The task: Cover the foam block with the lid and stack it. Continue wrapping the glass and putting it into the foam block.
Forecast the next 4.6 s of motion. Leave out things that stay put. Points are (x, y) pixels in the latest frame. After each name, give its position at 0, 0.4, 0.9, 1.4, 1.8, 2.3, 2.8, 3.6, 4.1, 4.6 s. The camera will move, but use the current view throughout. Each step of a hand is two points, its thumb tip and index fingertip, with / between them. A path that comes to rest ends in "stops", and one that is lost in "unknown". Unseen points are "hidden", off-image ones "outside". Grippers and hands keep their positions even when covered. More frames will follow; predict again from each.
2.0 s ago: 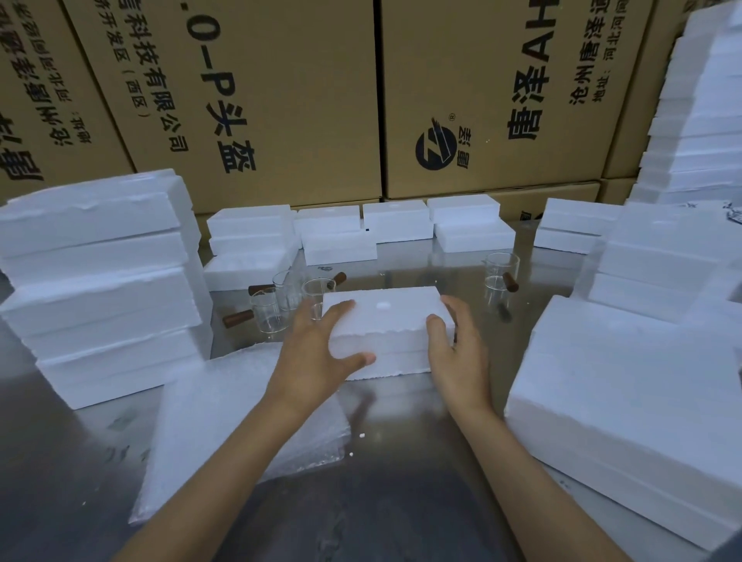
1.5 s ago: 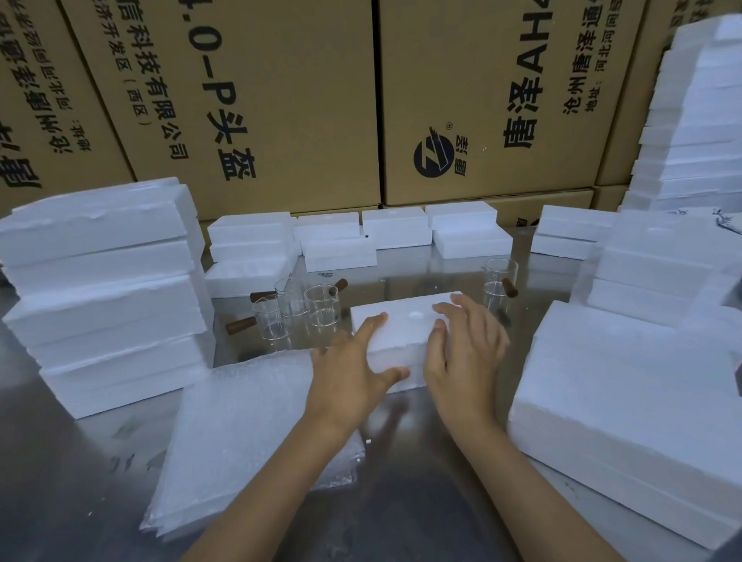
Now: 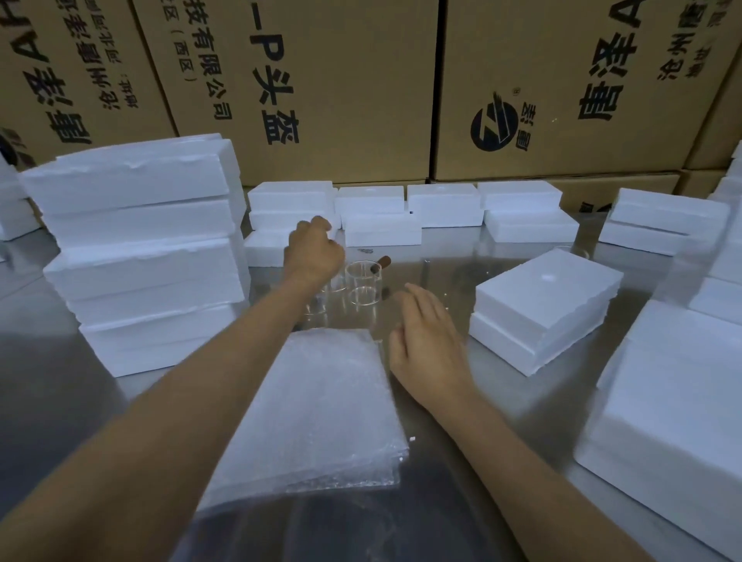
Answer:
white foam block base: (271, 248) (294, 243) (362, 203) (413, 341) (454, 401) (417, 386) stops
glass cup with wooden handle: (364, 283) (364, 283) (364, 283) (364, 283) (364, 283) (364, 283) (360, 282) (338, 265) (328, 343) (346, 336)
bubble wrap bag: (313, 411) (313, 411) (313, 411) (313, 411) (313, 411) (311, 404) (316, 381) (289, 329) (292, 350) (309, 355)
left hand: (329, 243)/(326, 225) (298, 250)/(291, 250) (344, 206)/(358, 200) (444, 358)/(458, 344) (513, 394)/(507, 388) (362, 369)/(327, 367) (308, 346)/(303, 363) (248, 305)/(255, 304) (296, 292)/(293, 304) (332, 293)/(359, 286)
right hand: (403, 329)/(397, 298) (404, 312)/(407, 295) (420, 303)/(422, 283) (508, 312)/(497, 283) (492, 308)/(470, 279) (388, 271)/(370, 245) (388, 281)/(384, 280) (372, 284)/(366, 308) (374, 343)/(399, 358) (384, 330)/(374, 354)

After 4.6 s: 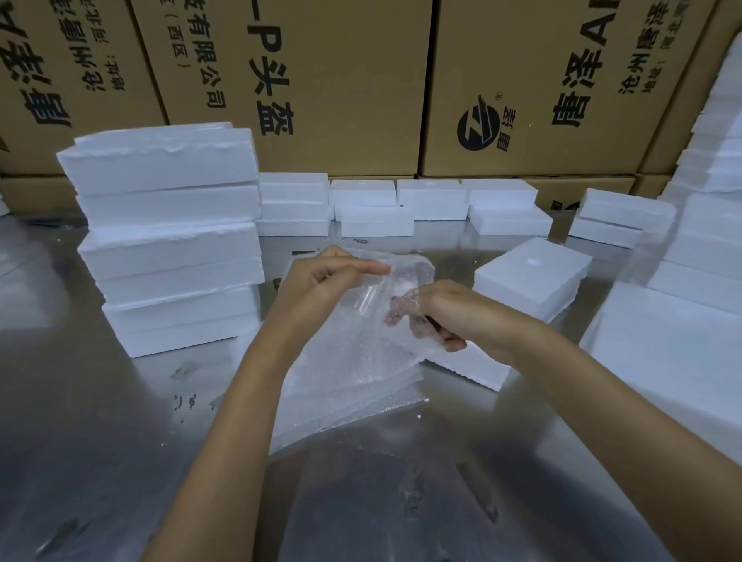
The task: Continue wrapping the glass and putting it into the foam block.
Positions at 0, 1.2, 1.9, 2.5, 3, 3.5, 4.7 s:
glass cup with wooden handle: (371, 311) (392, 309) (408, 299) (447, 363) (460, 389) (467, 390) (434, 319)
bubble wrap bag: (359, 319) (415, 301) (425, 268) (448, 337) (459, 366) (467, 382) (434, 317)
left hand: (358, 272)/(386, 265) (409, 269)/(388, 263) (408, 271)/(414, 261) (471, 343)/(471, 320) (459, 371)/(464, 329) (469, 376)/(455, 402) (427, 331)/(429, 290)
right hand: (402, 306)/(392, 328) (400, 307)/(383, 316) (429, 286)/(426, 288) (461, 307)/(472, 326) (473, 363)/(476, 342) (496, 379)/(484, 357) (485, 374)/(497, 354)

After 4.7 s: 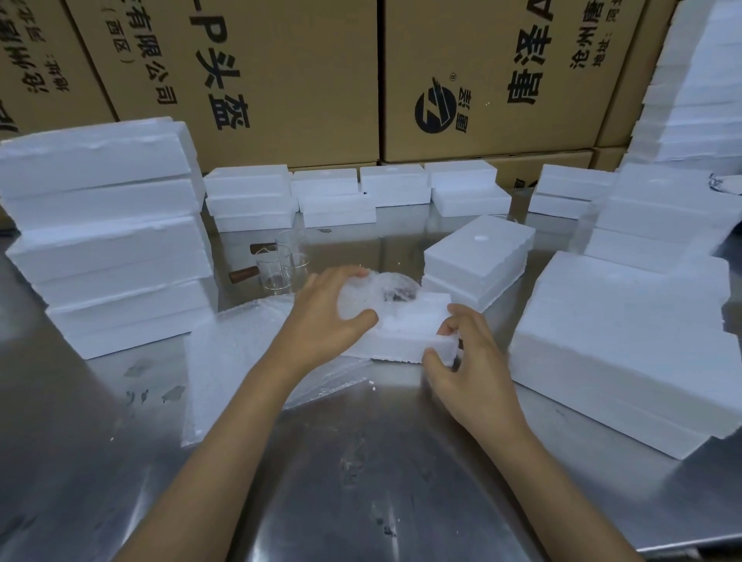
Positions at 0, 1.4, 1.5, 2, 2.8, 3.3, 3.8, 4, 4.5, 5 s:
closed white foam box: (479, 260) (479, 260) (479, 260) (479, 260) (479, 260) (479, 260) (479, 260) (479, 260) (479, 260) (520, 253)
white foam block base: (400, 330) (362, 314) (362, 315) (363, 312) (385, 317) (383, 322) (377, 320) (376, 323) (378, 320) (415, 309)
white foam lid: (339, 210) (343, 211) (346, 213) (357, 219) (382, 267) (385, 281) (377, 280) (375, 285) (377, 282) (423, 270)
glass cup with wooden handle: (371, 298) (359, 281) (359, 282) (359, 284) hidden hidden hidden hidden hidden hidden
bubble wrap bag: (374, 297) (360, 280) (360, 280) (361, 282) hidden hidden hidden hidden hidden hidden
left hand: (371, 311)/(372, 271) (327, 227)/(323, 206) (330, 230)/(325, 209) (350, 238)/(334, 210) (356, 290)/(368, 245) (361, 303)/(372, 259) (356, 316)/(355, 253) (356, 319)/(353, 256) (365, 319)/(355, 253) (419, 306)/(403, 244)
right hand: (428, 347)/(438, 328) (388, 274)/(382, 274) (389, 277)/(384, 276) (396, 280)/(391, 275) (471, 288)/(464, 275) (456, 284)/(450, 292) (439, 288)/(434, 291) (440, 286)/(427, 296) (416, 298)/(424, 269) (424, 300)/(449, 254)

